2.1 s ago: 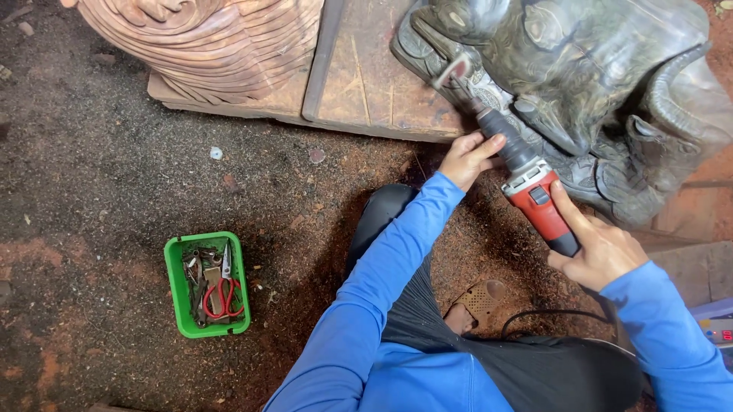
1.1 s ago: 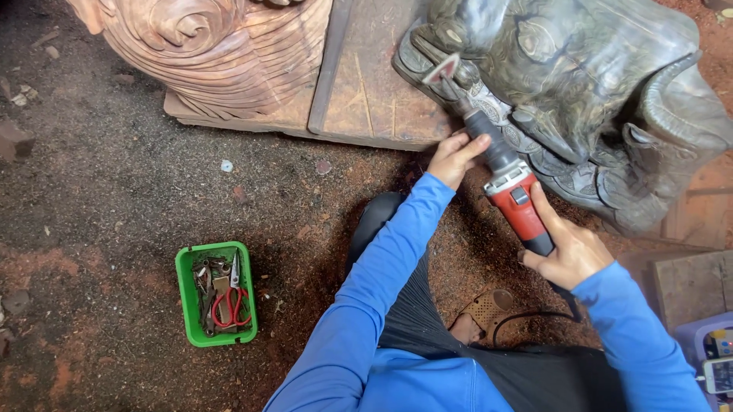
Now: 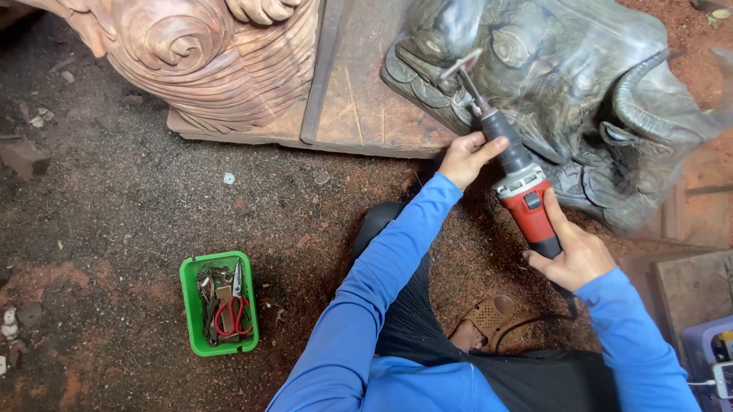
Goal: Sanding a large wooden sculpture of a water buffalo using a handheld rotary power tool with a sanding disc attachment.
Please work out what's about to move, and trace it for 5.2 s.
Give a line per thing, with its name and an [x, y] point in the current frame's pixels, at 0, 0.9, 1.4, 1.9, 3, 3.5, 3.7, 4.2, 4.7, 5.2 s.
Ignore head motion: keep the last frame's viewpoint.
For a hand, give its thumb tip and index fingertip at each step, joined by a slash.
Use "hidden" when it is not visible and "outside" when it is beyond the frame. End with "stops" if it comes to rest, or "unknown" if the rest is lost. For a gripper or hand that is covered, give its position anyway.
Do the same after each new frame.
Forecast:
red and black rotary sanding tool: [520, 182] [511, 175] [511, 179] [497, 179] [502, 197] [544, 243] [552, 249] [554, 259] [540, 252] [528, 246]
left hand: [501, 145]/[504, 140] [495, 141]/[492, 137] [496, 144]/[490, 144] [491, 142]/[483, 137] [499, 161]/[493, 155] [560, 211]/[553, 200] [573, 219]/[567, 206] [574, 230]/[566, 218] [595, 218]/[589, 209] [574, 209]/[561, 212]
right hand: [535, 260]/[552, 192] [531, 246]/[544, 180] [528, 250]/[544, 183] [500, 248]/[528, 183] [501, 264]/[528, 207] [517, 304]/[569, 262] [518, 309]/[575, 269] [519, 317]/[571, 278] [477, 299]/[546, 276] [477, 296]/[540, 270]

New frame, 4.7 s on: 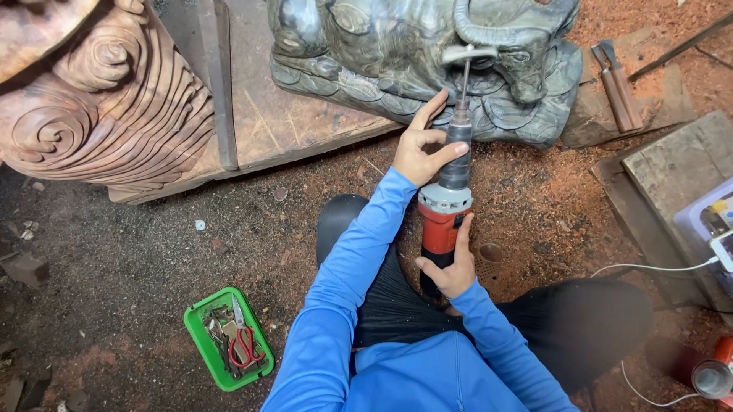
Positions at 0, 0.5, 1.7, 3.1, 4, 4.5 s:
red and black rotary sanding tool: [446, 197] [437, 195] [485, 184] [504, 177] stops
left hand: [467, 147]/[463, 140] [453, 146]/[448, 152] [481, 143]/[478, 141] [496, 146]/[491, 139] [493, 143]/[491, 132] [488, 138]/[487, 128]
right hand: [416, 261]/[471, 215] [417, 258]/[465, 212] [479, 236]/[515, 178] [506, 221]/[526, 178] stops

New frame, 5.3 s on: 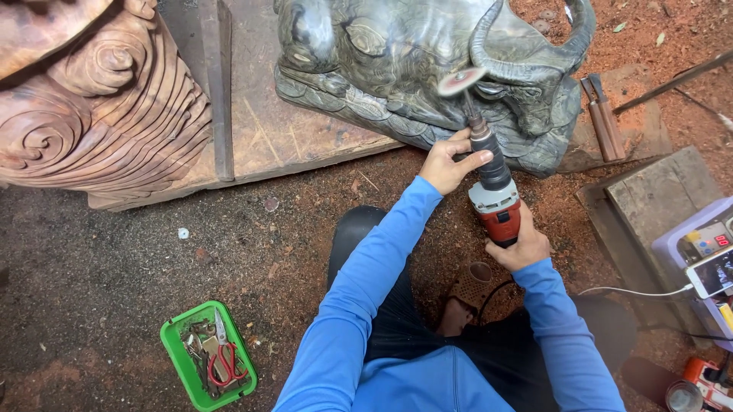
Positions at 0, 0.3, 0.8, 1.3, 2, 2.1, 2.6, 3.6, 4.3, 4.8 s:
red and black rotary sanding tool: [494, 196] [494, 191] [488, 193] [470, 192] [463, 190] [462, 189] [459, 177] [462, 166] [487, 181] [491, 186]
left hand: [490, 155]/[490, 140] [492, 151]/[492, 134] [482, 142]/[484, 129] [469, 133]/[476, 120] [465, 125]/[472, 119] [464, 122]/[470, 120] [469, 93]/[477, 103] [486, 82]/[490, 96] [476, 101]/[495, 97] [476, 108]/[495, 94]
right hand: [489, 241]/[516, 197] [487, 239]/[516, 194] [484, 249]/[525, 193] [458, 265]/[510, 195] [446, 270]/[498, 190] [446, 270]/[499, 190] [436, 264]/[496, 187] [432, 252]/[497, 182] [487, 284]/[525, 191] [496, 289]/[531, 195]

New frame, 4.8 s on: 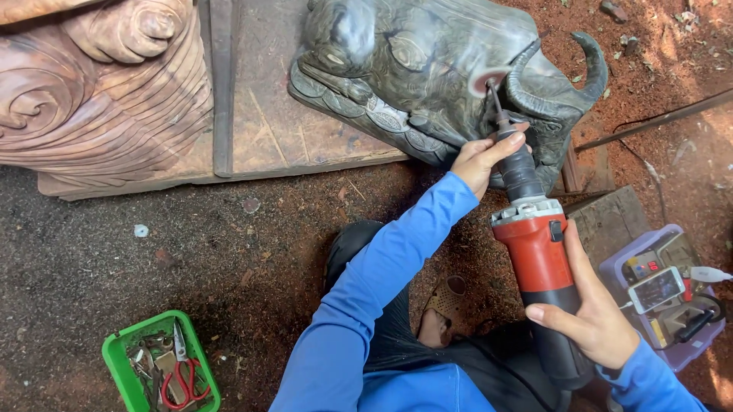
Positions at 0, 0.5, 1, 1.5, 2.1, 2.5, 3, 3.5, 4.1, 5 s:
red and black rotary sanding tool: [527, 214] [522, 214] [517, 222] [504, 229] [507, 230] [509, 225] [508, 226] [507, 223] [506, 216] [506, 217]
left hand: [517, 139]/[528, 128] [511, 141]/[522, 124] [508, 154]/[515, 148] [501, 166]/[504, 172] [502, 169]/[501, 172] [508, 165]/[504, 166] [511, 168]/[507, 163] [511, 168]/[508, 162] [513, 163]/[507, 154] [515, 163]/[508, 156]
right hand: [535, 315]/[568, 227] [527, 315]/[564, 225] [522, 315]/[557, 231] [505, 317]/[541, 239] [509, 315]/[543, 240] [504, 301]/[543, 232] [496, 295]/[540, 229] [492, 288]/[538, 226] [493, 277]/[536, 220] [489, 274]/[532, 217]

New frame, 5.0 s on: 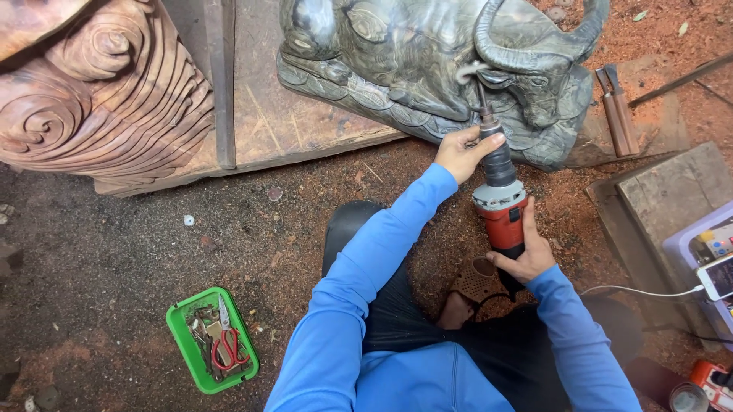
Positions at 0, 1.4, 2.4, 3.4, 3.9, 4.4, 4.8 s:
red and black rotary sanding tool: [499, 196] [489, 215] [505, 246] [487, 248] [481, 241] stops
left hand: [502, 137]/[498, 130] [503, 155]/[484, 162] [505, 188]/[504, 175] [484, 187]/[494, 181] [477, 184]/[488, 183] stops
right hand: [485, 256]/[533, 195] [482, 290]/[518, 224] [484, 319]/[536, 251] [476, 327]/[520, 265] [470, 314]/[517, 253] [464, 320]/[515, 263] [463, 320]/[517, 265]

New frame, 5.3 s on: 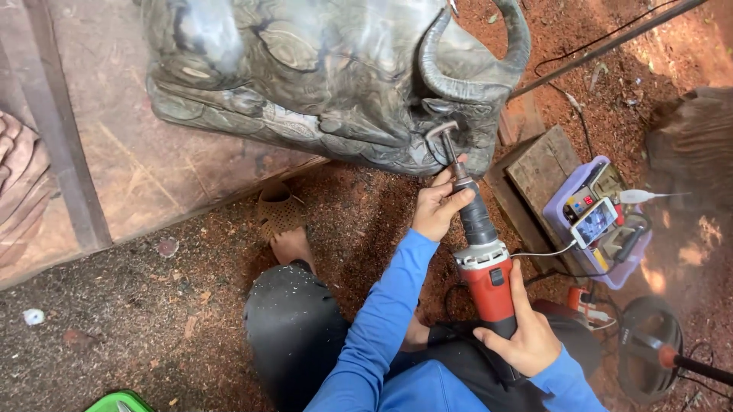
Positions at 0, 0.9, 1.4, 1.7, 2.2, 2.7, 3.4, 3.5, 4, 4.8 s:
red and black rotary sanding tool: [482, 255] [478, 243] [478, 241] [485, 251] [486, 256] [491, 267] [488, 263] [485, 263] [485, 266] [481, 258]
left hand: [471, 195]/[476, 186] [461, 180]/[467, 173] [461, 176]/[469, 171] [467, 193]/[474, 187] [474, 198]/[477, 188] [476, 208]/[481, 198] [473, 205]/[483, 198] [471, 204]/[481, 197] [477, 209]/[482, 194] [472, 201]/[476, 188]
right hand: [484, 339]/[520, 263] [486, 324]/[514, 250] [484, 321]/[511, 248] [495, 332]/[519, 256] [487, 337]/[522, 265] [493, 342]/[527, 274] [493, 342]/[524, 271] [492, 341]/[522, 269] [487, 343]/[519, 275] [479, 331]/[515, 265]

